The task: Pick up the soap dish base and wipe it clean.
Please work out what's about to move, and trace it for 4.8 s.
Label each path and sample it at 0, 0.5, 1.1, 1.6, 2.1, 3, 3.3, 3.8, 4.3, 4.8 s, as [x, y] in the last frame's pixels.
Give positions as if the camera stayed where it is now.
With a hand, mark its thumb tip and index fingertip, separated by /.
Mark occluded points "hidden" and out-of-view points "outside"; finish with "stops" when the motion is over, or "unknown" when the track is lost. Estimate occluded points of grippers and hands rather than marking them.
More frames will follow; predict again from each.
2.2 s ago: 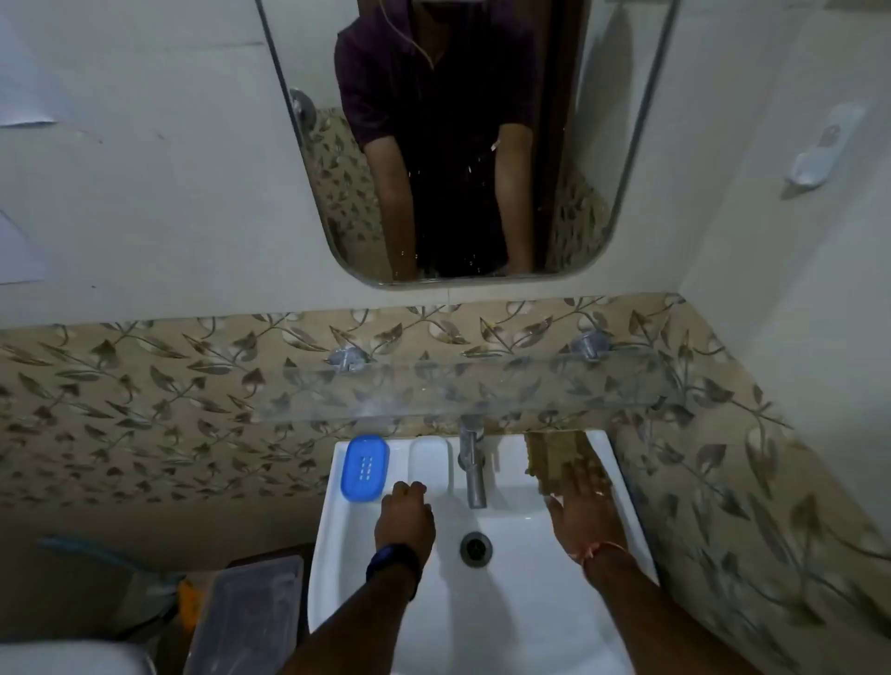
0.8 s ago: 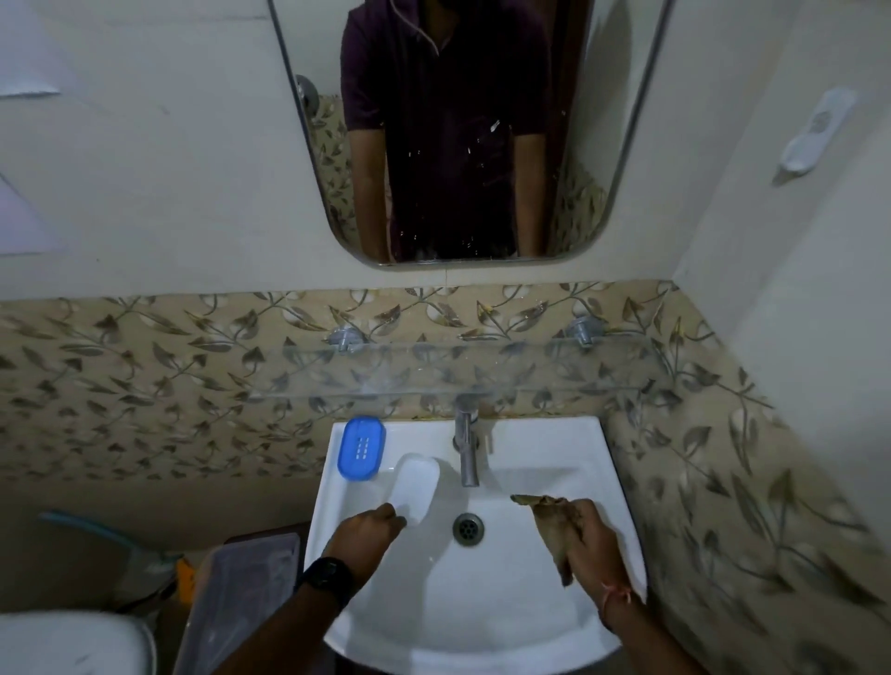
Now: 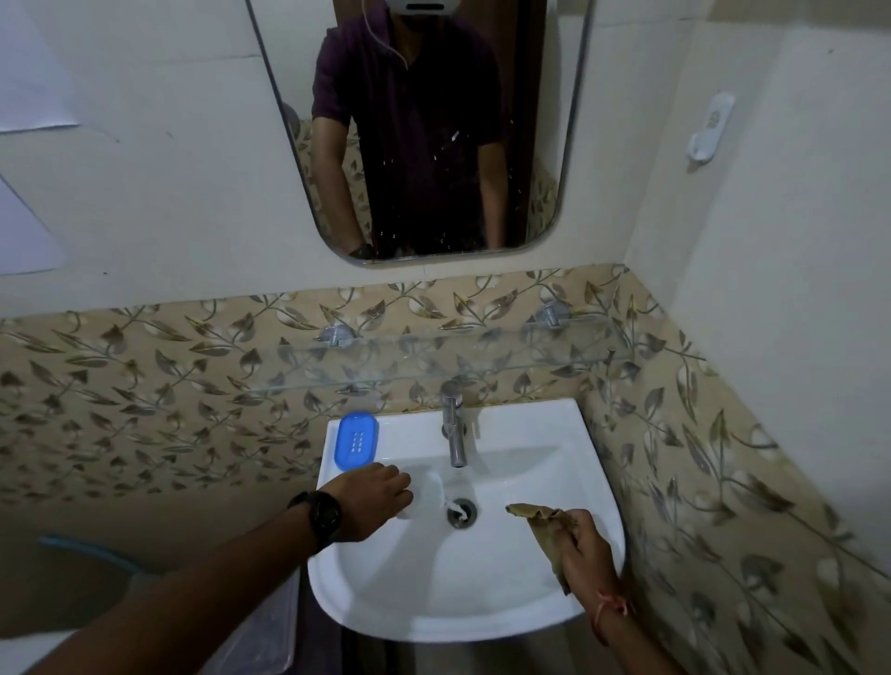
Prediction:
white oval soap dish: [423, 493] [430, 512] [447, 507] [466, 491] [455, 463] [458, 433] [459, 441] [446, 421] [434, 423] [433, 429]
olive-brown cloth: [547, 536] [541, 542] [535, 544] [501, 520] [475, 455] [462, 453] [473, 431] [456, 447] [453, 442] [443, 413]
left hand: [391, 500]/[392, 497] [416, 509]/[412, 491] [439, 522]/[460, 474] [487, 497]/[479, 433] [460, 419]/[488, 426] [437, 400]/[479, 420] [446, 397]/[489, 413] [421, 389]/[469, 405] [408, 388]/[455, 399] [415, 388]/[461, 397]
right hand: [553, 521]/[556, 530] [550, 521]/[552, 536] [546, 533]/[545, 529] [497, 501]/[501, 479] [460, 465]/[456, 458] [445, 439]/[463, 471] [464, 413]/[476, 440] [440, 432]/[458, 453] [456, 416]/[459, 435] [437, 392]/[443, 419]

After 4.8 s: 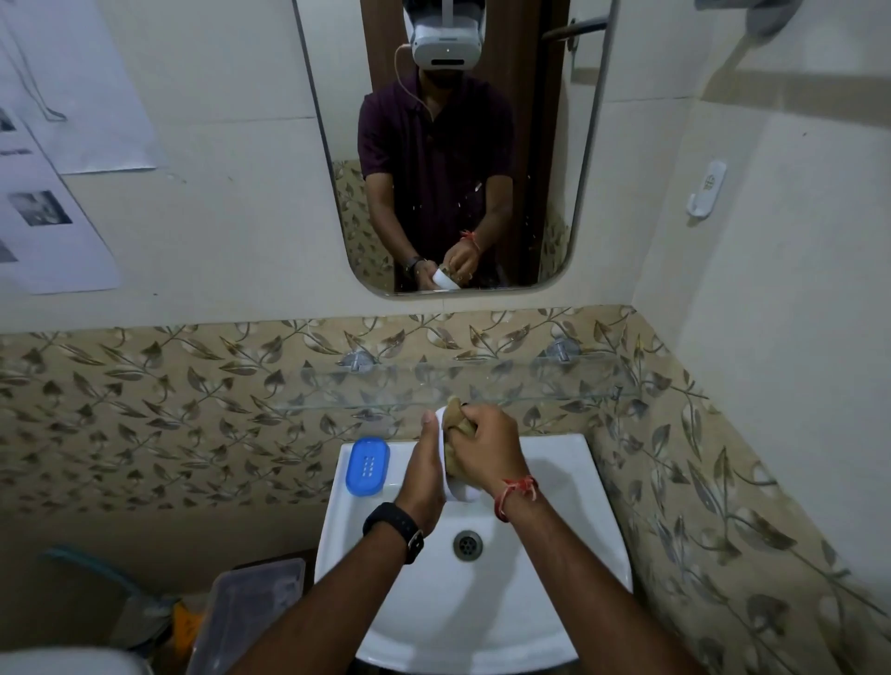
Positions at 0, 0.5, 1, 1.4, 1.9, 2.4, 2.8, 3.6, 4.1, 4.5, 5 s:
white oval soap dish: [445, 454] [452, 443] [438, 426] [423, 427] [463, 416] [449, 416] [465, 414] [467, 419] [452, 454] [461, 454] [448, 457]
olive-brown cloth: [457, 437] [511, 426] [468, 416] [454, 416] [499, 420] [487, 433] [489, 434] [502, 427] [487, 480] [497, 446] [491, 446]
left hand: [431, 413]/[474, 424] [443, 423]/[428, 422] [439, 407]/[438, 412] [432, 412]/[435, 414] [432, 419]/[444, 411] [443, 432]/[449, 438] [462, 447]/[466, 451] [467, 468]/[473, 448] [400, 391]/[463, 405] [425, 404]/[465, 414] [415, 408]/[455, 413]
right hand: [452, 417]/[457, 443] [506, 430]/[500, 428] [482, 442]/[459, 415] [460, 444]/[435, 419] [500, 419]/[495, 389] [488, 434]/[479, 418] [483, 434]/[472, 406] [479, 415]/[479, 417] [473, 434]/[465, 440] [482, 431]/[472, 426] [486, 444]/[470, 430]

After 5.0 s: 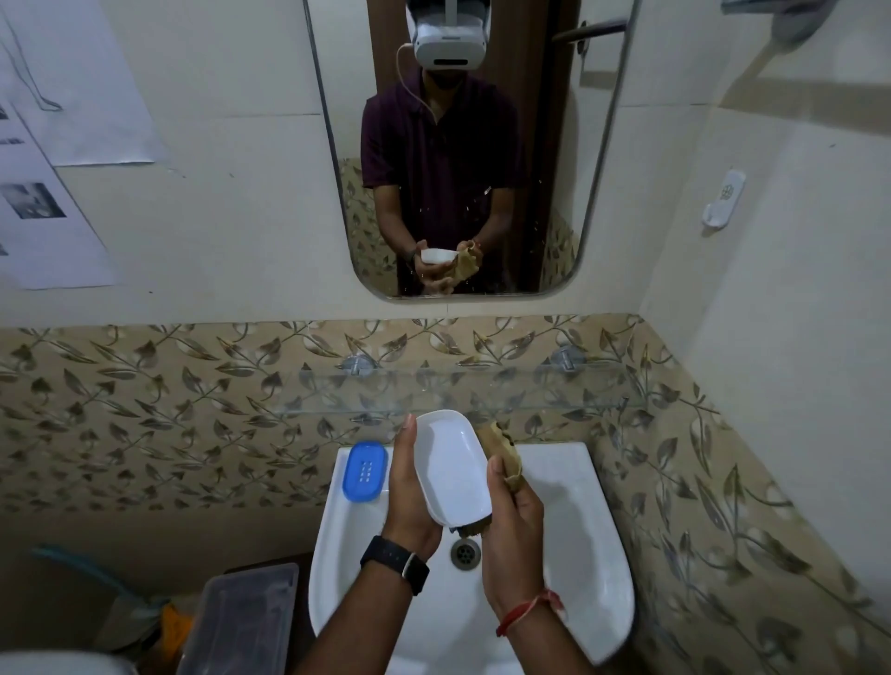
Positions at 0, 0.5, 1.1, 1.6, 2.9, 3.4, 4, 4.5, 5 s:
white oval soap dish: [452, 469] [425, 453] [407, 441] [413, 456] [422, 460] [430, 468] [440, 479] [450, 464] [422, 442]
olive-brown cloth: [498, 459] [474, 460] [450, 516] [457, 444] [434, 451] [446, 436] [455, 431] [452, 506] [514, 523]
left hand: [419, 418]/[460, 423] [376, 419]/[434, 416] [370, 416]/[400, 407] [380, 417]/[430, 403] [393, 412]/[444, 419] [408, 405]/[452, 412] [417, 413]/[454, 425] [450, 411]/[468, 418] [448, 411]/[459, 401]
right hand: [493, 458]/[476, 442] [471, 451]/[461, 428] [462, 479]/[445, 471] [442, 446]/[451, 400] [441, 450]/[423, 447] [434, 444]/[420, 419] [480, 448]/[468, 449] [477, 504]/[463, 491] [543, 524]/[499, 527]

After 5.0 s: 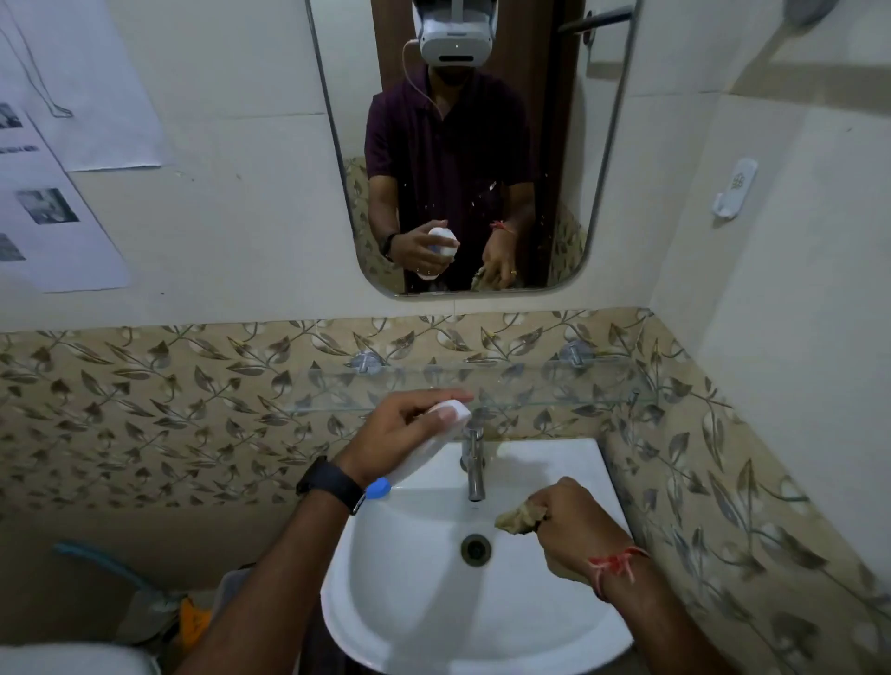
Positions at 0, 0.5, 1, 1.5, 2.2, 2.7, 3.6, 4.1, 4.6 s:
white oval soap dish: [430, 438] [483, 455] [485, 423] [453, 416] [445, 421] [439, 416] [428, 423] [435, 423] [403, 415]
olive-brown cloth: [523, 519] [499, 508] [467, 496] [495, 435] [471, 492] [455, 523] [476, 420] [427, 433] [519, 458]
left hand: [456, 408]/[466, 397] [514, 488]/[511, 416] [514, 433]/[514, 383] [455, 365]/[479, 373] [432, 369]/[461, 368] [399, 363]/[457, 361] [399, 382]/[458, 389] [403, 373]/[456, 387] [369, 361]/[424, 370]
right hand: [553, 520]/[508, 523] [485, 473]/[465, 450] [463, 487]/[447, 482] [481, 430]/[488, 421] [465, 493]/[452, 495] [440, 495]/[429, 487] [458, 407]/[449, 402] [445, 450]/[430, 452] [529, 451]/[527, 460]

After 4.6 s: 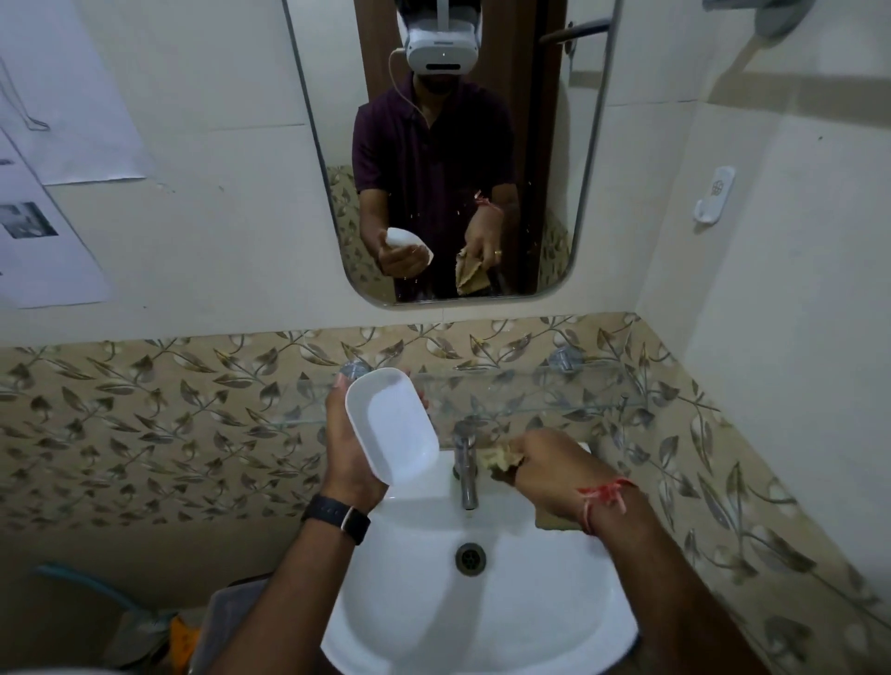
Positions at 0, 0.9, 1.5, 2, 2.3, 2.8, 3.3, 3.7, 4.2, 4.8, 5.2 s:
white oval soap dish: [391, 426] [473, 440] [428, 427] [414, 421] [413, 419] [390, 407] [424, 411] [434, 414] [417, 413] [423, 431] [424, 425]
olive-brown cloth: [510, 466] [457, 487] [469, 450] [461, 537] [481, 472] [457, 510] [464, 481] [455, 441] [417, 471] [450, 435] [431, 467]
left hand: [356, 372]/[412, 380] [469, 404]/[489, 403] [407, 371]/[444, 374] [382, 371]/[425, 366] [383, 370]/[427, 366] [344, 361]/[404, 354] [392, 395]/[394, 383] [420, 409]/[435, 398] [395, 407]/[445, 410] [401, 421]/[445, 410] [401, 414]/[447, 414]
right hand: [519, 459]/[518, 469] [454, 486]/[430, 464] [486, 464]/[478, 476] [474, 515]/[436, 527] [475, 449]/[466, 428] [445, 487]/[432, 472] [475, 414]/[457, 416] [436, 456]/[438, 452] [431, 504]/[391, 476] [466, 471]/[445, 469] [447, 496]/[411, 470]

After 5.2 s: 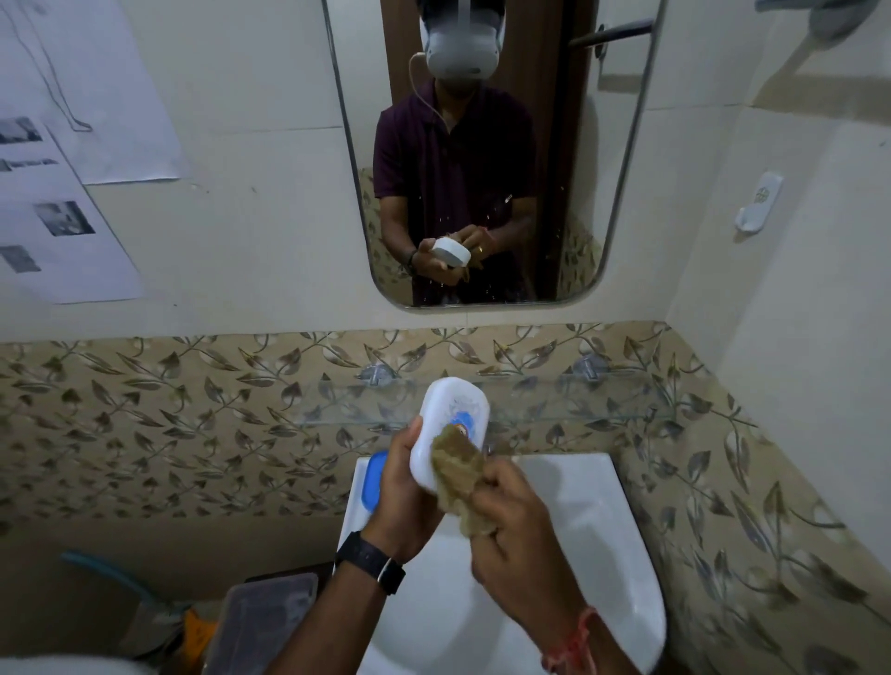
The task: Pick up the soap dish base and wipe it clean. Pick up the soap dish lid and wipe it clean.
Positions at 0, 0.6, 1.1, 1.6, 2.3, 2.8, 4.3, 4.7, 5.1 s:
white oval soap dish: [450, 431] [424, 430] [441, 444] [465, 473] [419, 494] hidden [433, 476] stops
blue slotted soap dish tray: [373, 480] [373, 480] [373, 480] [373, 480] [373, 480] [373, 480] hidden [432, 498] [466, 473]
olive-brown cloth: [459, 476] [489, 544] [492, 493] [523, 464] [539, 571] hidden hidden [464, 515] [479, 478]
left hand: [427, 419]/[473, 421] [403, 423]/[438, 412] [453, 461]/[414, 402] [484, 501]/[466, 421] [442, 508]/[400, 474] unknown
right hand: [475, 506]/[439, 478] [509, 529]/[497, 544] [490, 469]/[477, 444] [514, 444]/[505, 427] [527, 549]/[515, 527] unknown

